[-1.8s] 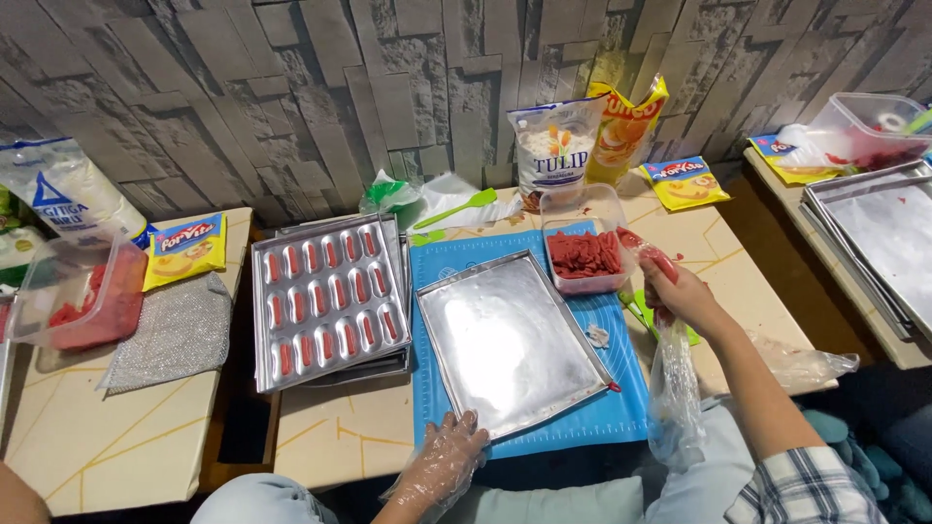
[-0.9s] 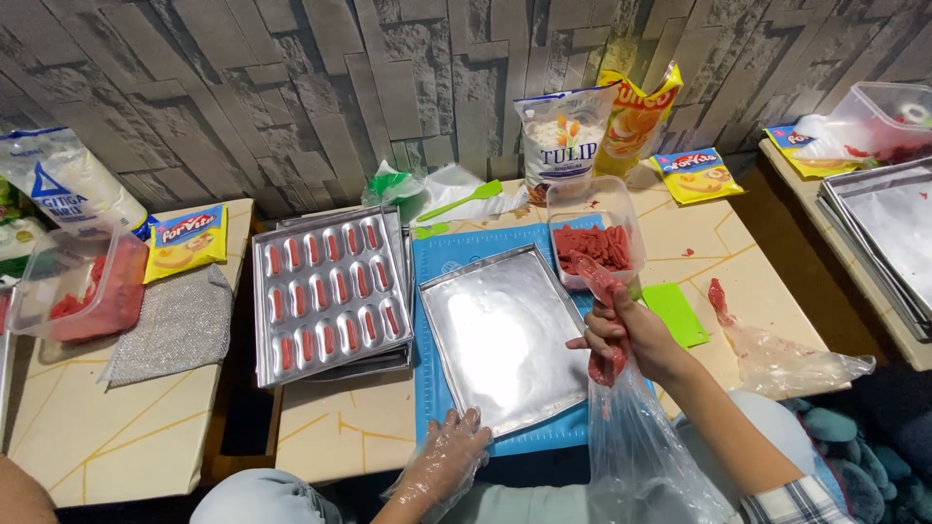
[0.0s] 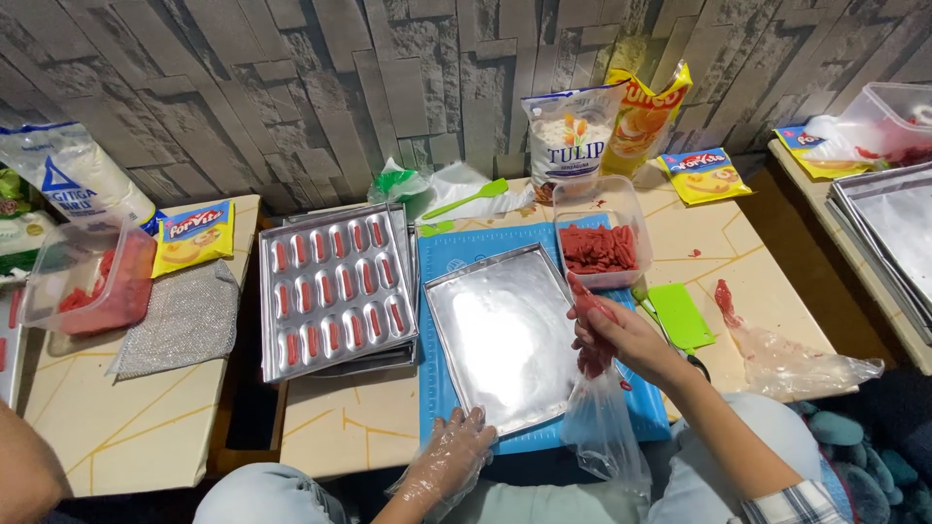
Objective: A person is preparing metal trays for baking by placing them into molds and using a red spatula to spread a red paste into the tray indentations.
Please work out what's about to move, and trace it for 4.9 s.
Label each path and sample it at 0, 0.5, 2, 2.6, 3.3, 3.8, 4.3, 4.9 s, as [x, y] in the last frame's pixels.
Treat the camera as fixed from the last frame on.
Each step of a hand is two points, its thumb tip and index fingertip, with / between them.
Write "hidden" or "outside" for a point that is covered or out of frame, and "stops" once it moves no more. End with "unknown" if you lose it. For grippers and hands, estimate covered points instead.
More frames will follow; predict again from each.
clear piping bag with red paste: [594, 352] [598, 355] [587, 370] [524, 379] [446, 321] stops
left hand: [486, 455]/[490, 442] [488, 454]/[491, 440] [473, 445]/[486, 420] [465, 444]/[493, 411] [462, 450]/[487, 409] [462, 452]/[488, 409] [483, 426]/[485, 406] [485, 424]/[486, 407]
right hand: [589, 308]/[570, 318] [588, 310]/[561, 290] [572, 313]/[569, 343] [470, 351]/[476, 348] [438, 329]/[456, 324] stops

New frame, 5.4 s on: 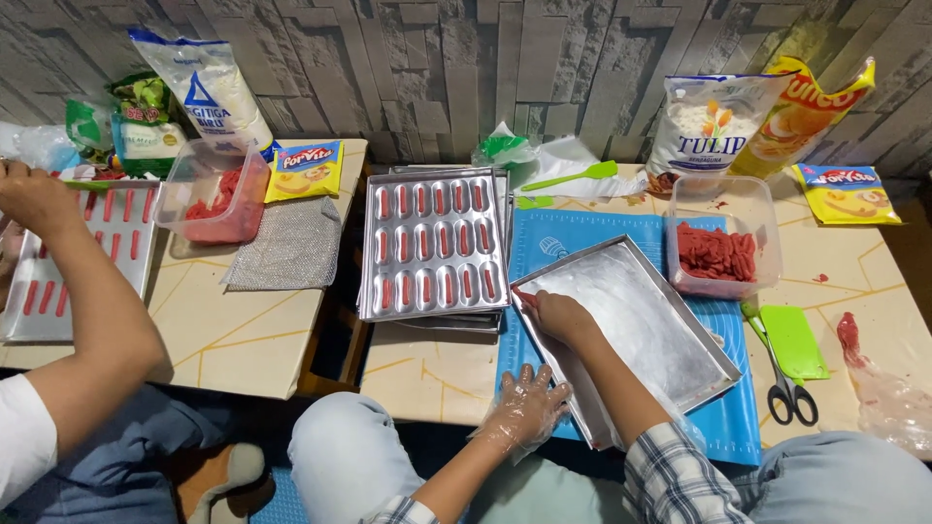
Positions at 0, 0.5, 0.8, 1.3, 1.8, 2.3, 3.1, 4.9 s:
clear piping bag with red paste: [530, 301] [532, 302] [533, 304] [534, 305] [535, 308] [536, 309] [537, 311] [635, 360]
right hand: [527, 304]/[543, 309] [529, 307]/[545, 310] [529, 306]/[545, 312] [531, 310]/[547, 314] [532, 312]/[546, 315] [533, 313]/[547, 316] [535, 316]/[548, 320] [537, 322]/[548, 326]

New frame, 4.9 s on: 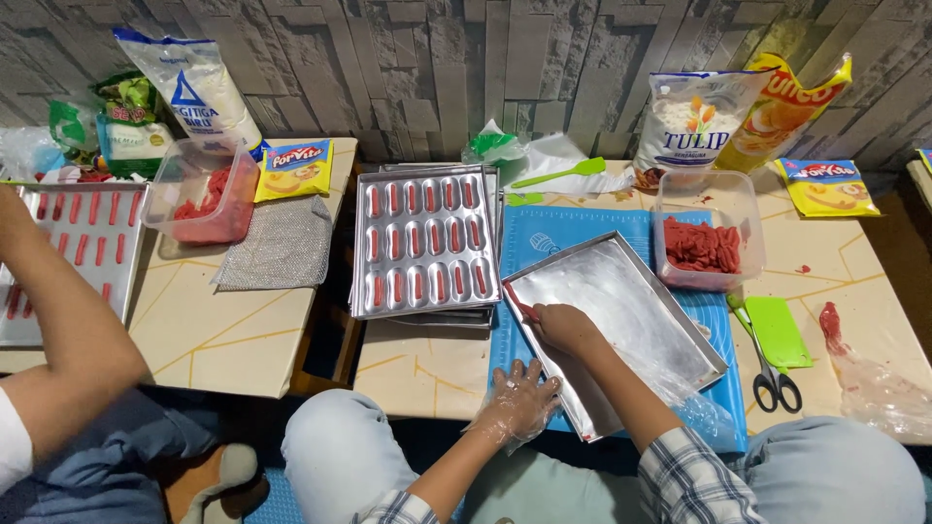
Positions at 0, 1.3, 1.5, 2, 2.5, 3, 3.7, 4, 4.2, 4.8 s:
clear piping bag with red paste: [626, 354] [634, 359] [634, 356] [634, 355] [635, 352] [640, 353] [593, 365] [587, 366] [589, 359] [593, 358]
right hand: [529, 318]/[540, 321] [531, 323]/[542, 329] [531, 323]/[543, 330] [531, 324]/[542, 331] [531, 324]/[544, 334] [533, 327]/[547, 338] [560, 305]/[553, 314] [557, 316]/[550, 313] [562, 300]/[555, 304] [539, 285]/[558, 294]

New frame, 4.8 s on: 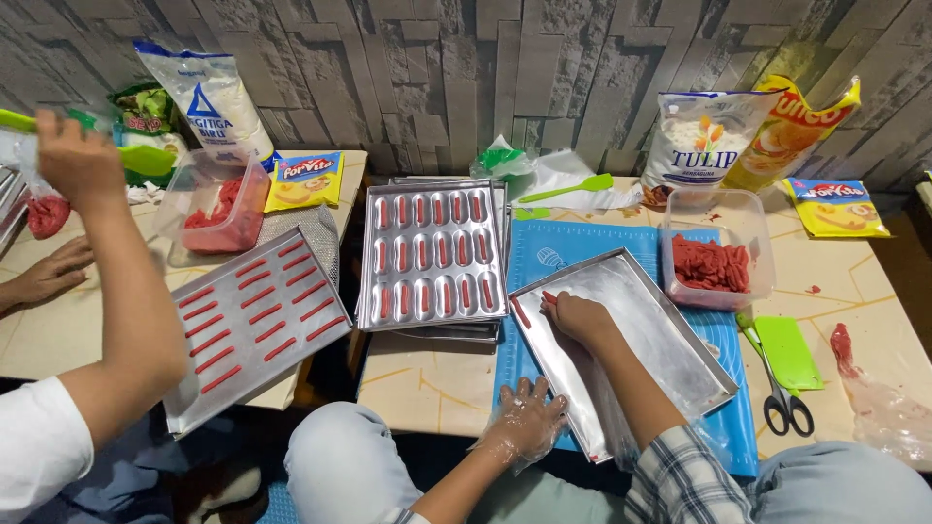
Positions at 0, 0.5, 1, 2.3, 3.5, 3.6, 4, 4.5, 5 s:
clear piping bag with red paste: [600, 378] [618, 339] [618, 336] [620, 339] stops

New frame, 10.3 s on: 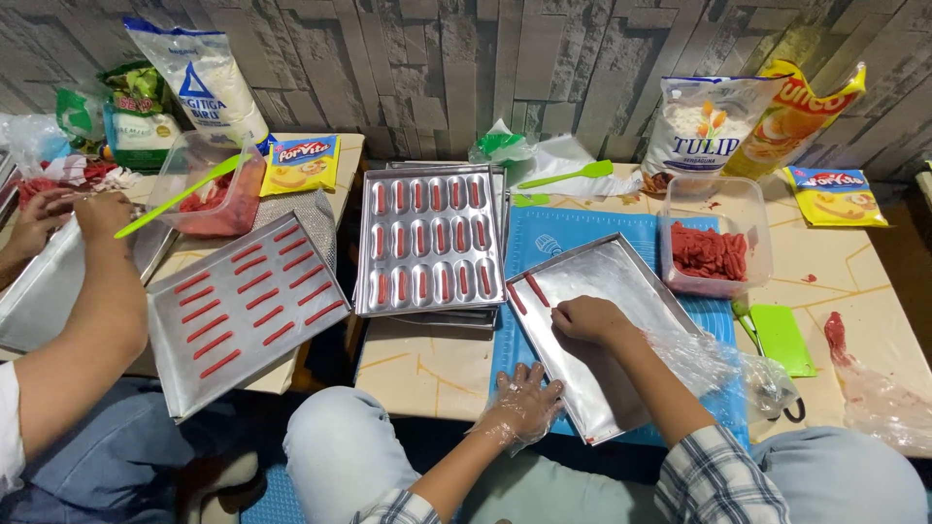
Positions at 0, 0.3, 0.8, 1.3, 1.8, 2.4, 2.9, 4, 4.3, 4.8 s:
flat metal baking tray: [617, 338] [612, 335] [603, 344] [605, 339] [617, 341] [615, 340] [620, 349] [599, 372] [596, 371] [606, 369]
clear piping bag with red paste: [651, 338] [679, 330] [657, 347] [638, 371] stops
red spatula: hidden hidden hidden hidden hidden hidden [702, 388] [700, 371] [700, 366] [757, 333]
left hand: [559, 401]/[558, 385] [558, 398]/[556, 384] [545, 386]/[539, 374] [546, 384]/[542, 372] [552, 406]/[561, 380] [549, 402]/[545, 377] [547, 410]/[546, 399] [514, 412]/[514, 406] [519, 404]/[516, 408] [532, 426]/[525, 422]
right hand: [559, 314]/[562, 320] [591, 300]/[599, 305] [653, 361]/[657, 329] [654, 351]/[650, 333] [796, 368]/[811, 343] [776, 369]/[823, 331] [775, 367]/[830, 331] [680, 396]/[678, 350] [716, 380]/[711, 366] [806, 316]/[792, 321]

